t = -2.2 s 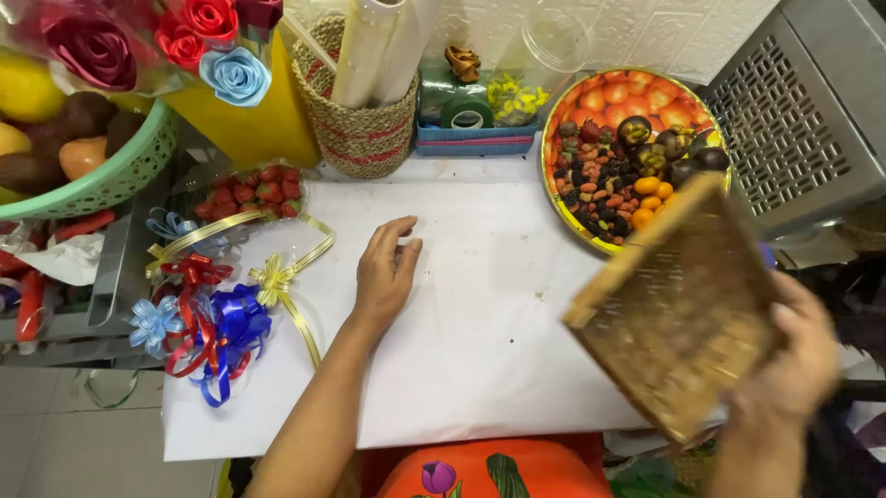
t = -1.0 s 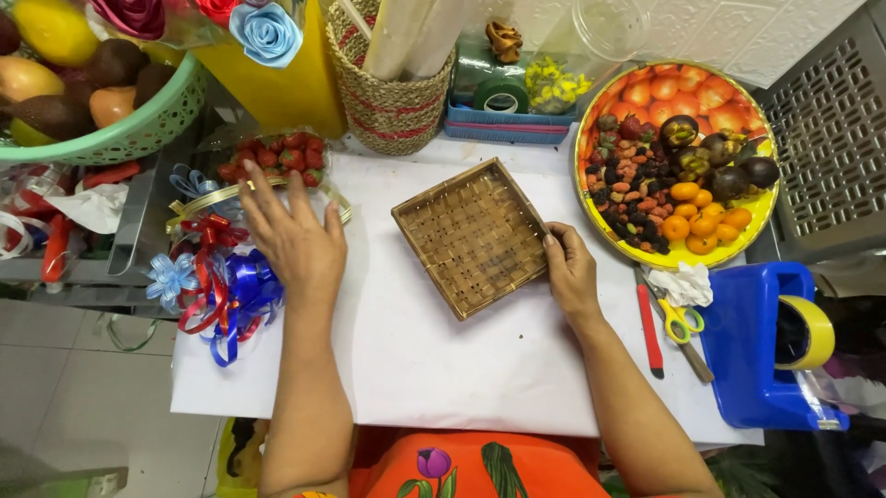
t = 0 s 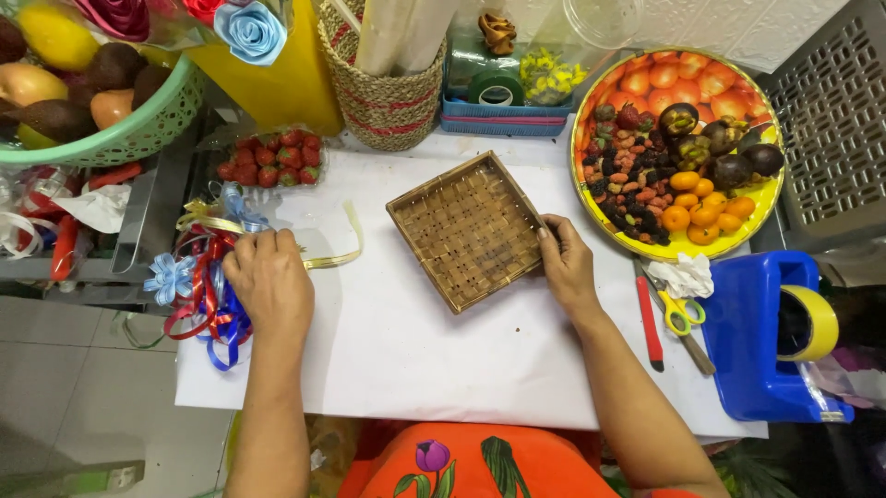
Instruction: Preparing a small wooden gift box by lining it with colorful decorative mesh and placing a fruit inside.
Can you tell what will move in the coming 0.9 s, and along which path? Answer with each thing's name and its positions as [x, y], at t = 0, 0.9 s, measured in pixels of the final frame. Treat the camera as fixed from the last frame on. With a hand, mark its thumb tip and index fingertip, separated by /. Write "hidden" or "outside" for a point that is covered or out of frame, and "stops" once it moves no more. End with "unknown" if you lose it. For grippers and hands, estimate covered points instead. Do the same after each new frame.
gold ribbon bow: [313, 260] [319, 296]
left hand: [288, 246]/[287, 249] [316, 292]/[256, 228]

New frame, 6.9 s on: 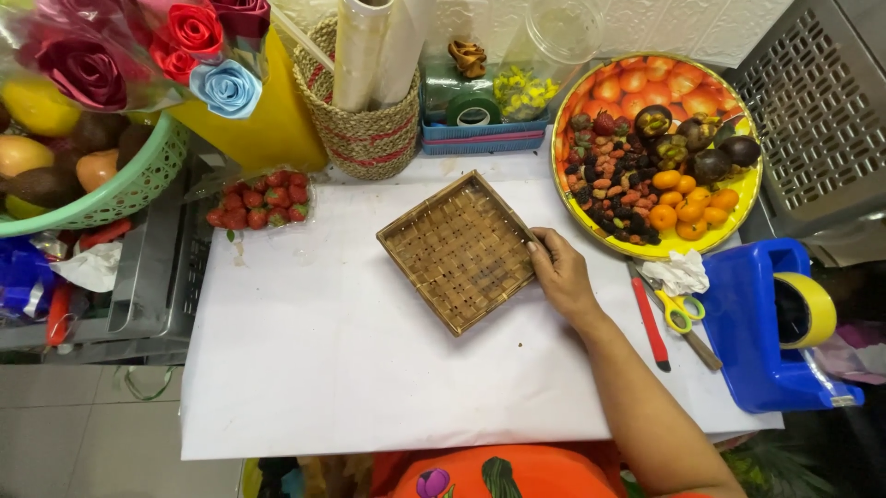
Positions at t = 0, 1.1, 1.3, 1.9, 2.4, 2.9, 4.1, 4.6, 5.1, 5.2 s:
bundle of orange, pink and blue mesh: hidden hidden [357, 434] [459, 273] [481, 269] [438, 243] [432, 250] [429, 241] stops
crumpled white tissue: hidden hidden outside [414, 243] [465, 272] [387, 359] [456, 430] outside hidden hidden
right hand: [530, 242]/[524, 234] [532, 243]/[526, 234] [534, 241]/[527, 233] [583, 309]/[548, 226] [494, 287]/[529, 212] [548, 195]/[569, 182] [451, 250]/[461, 214] [446, 245]/[473, 201] [450, 249]/[462, 219] [457, 250]/[467, 223]

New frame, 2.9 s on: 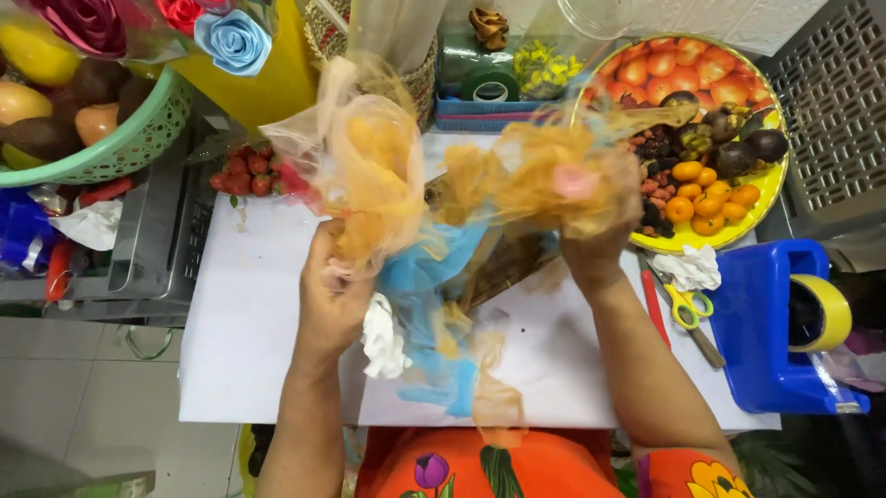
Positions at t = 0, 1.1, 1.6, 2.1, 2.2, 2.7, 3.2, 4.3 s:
bundle of orange, pink and blue mesh: [443, 221] [436, 229] [434, 219] [437, 219] [438, 221] [481, 198] [525, 166] [470, 216]
crumpled white tissue: [383, 338] [449, 411] outside hidden hidden hidden hidden hidden
left hand: [379, 254]/[360, 224] [456, 367]/[408, 304] [312, 469]/[333, 456] outside/[344, 474] [363, 479]/[372, 442] [399, 303]/[401, 295] [488, 210]/[447, 158] [459, 243]/[460, 196]
right hand: [561, 178]/[584, 166] [455, 230]/[469, 193] [451, 225]/[482, 181] [454, 229]/[469, 199] [461, 230]/[474, 203] [506, 225]/[518, 193] [521, 214]/[527, 182] [484, 244]/[488, 177]

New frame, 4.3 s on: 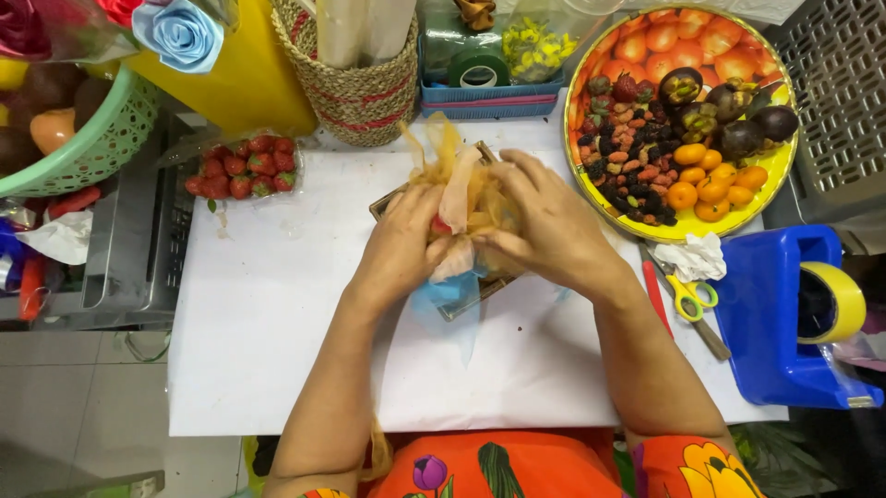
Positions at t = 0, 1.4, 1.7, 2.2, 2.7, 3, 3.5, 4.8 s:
left hand: [451, 243]/[449, 192] [479, 255]/[438, 188] [482, 257]/[436, 181] [484, 270]/[473, 181] [463, 268]/[472, 205] [467, 265]/[467, 199] [463, 258]/[442, 193] [441, 221]/[423, 199]
right hand: [476, 244]/[477, 174] [541, 232]/[535, 203] [517, 197]/[519, 165] [511, 237]/[511, 204] [515, 240]/[509, 212] [469, 180]/[459, 160] [471, 200]/[463, 193] [458, 264]/[461, 194]

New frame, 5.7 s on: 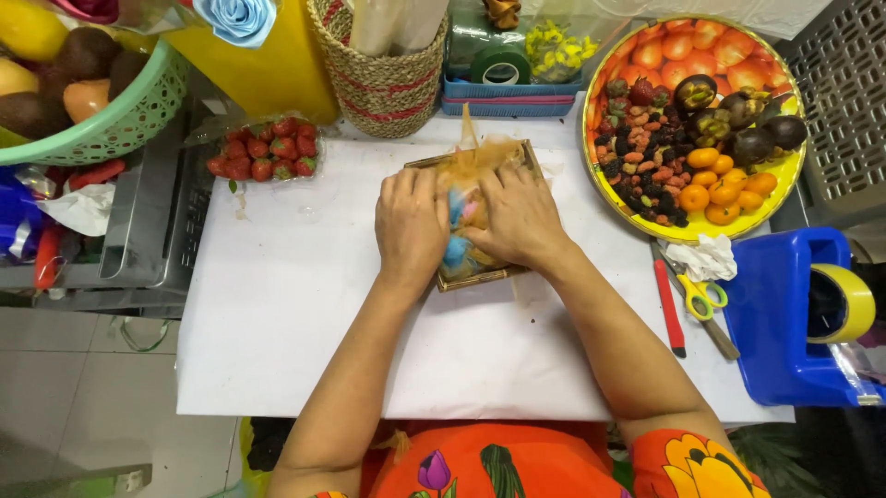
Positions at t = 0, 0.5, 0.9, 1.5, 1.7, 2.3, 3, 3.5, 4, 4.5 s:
bundle of orange, pink and blue mesh: [468, 208] [469, 210] [472, 210] [471, 212] [474, 212] [477, 216] [494, 217] stops
left hand: [441, 191]/[435, 175] [440, 181]/[424, 150] [454, 203]/[442, 180] [449, 210]/[439, 172] [448, 211]/[451, 150] [451, 216]/[448, 183] [469, 220]/[472, 180] [468, 221]/[471, 181] [469, 221]/[473, 177] [466, 222]/[472, 169]
right hand: [464, 231]/[483, 182] [463, 240]/[450, 171] [470, 233]/[456, 172] [465, 208]/[473, 160] [466, 213]/[480, 143] [468, 216]/[473, 174] [504, 188]/[505, 130] [540, 269]/[524, 190] [538, 228]/[531, 198] [548, 246]/[536, 183]

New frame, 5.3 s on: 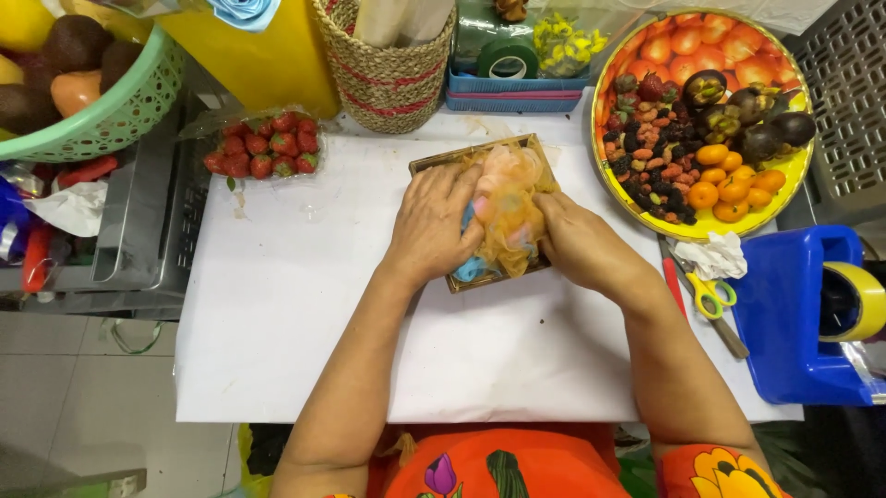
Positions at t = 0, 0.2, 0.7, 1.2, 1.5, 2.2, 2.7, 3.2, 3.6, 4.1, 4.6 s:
bundle of orange, pink and blue mesh: [503, 214] [505, 215] [490, 220] [489, 221] [488, 217] stops
left hand: [474, 221]/[481, 167] [474, 223]/[480, 168] [474, 231]/[472, 168] [472, 233]/[471, 169] [474, 222]/[472, 170] [442, 221]/[453, 182] [455, 228]/[470, 197] [447, 215]/[446, 193] [445, 213]/[455, 195] [449, 191]/[463, 166] [451, 208]/[460, 166]
right hand: [542, 231]/[532, 206] [561, 210]/[545, 187] [492, 184]/[483, 164] [487, 179]/[476, 158] [491, 242]/[483, 174] [493, 249]/[485, 180] [471, 255]/[473, 183] [480, 262]/[467, 186] [479, 261]/[461, 185] [484, 261]/[465, 181] [476, 256]/[486, 168]

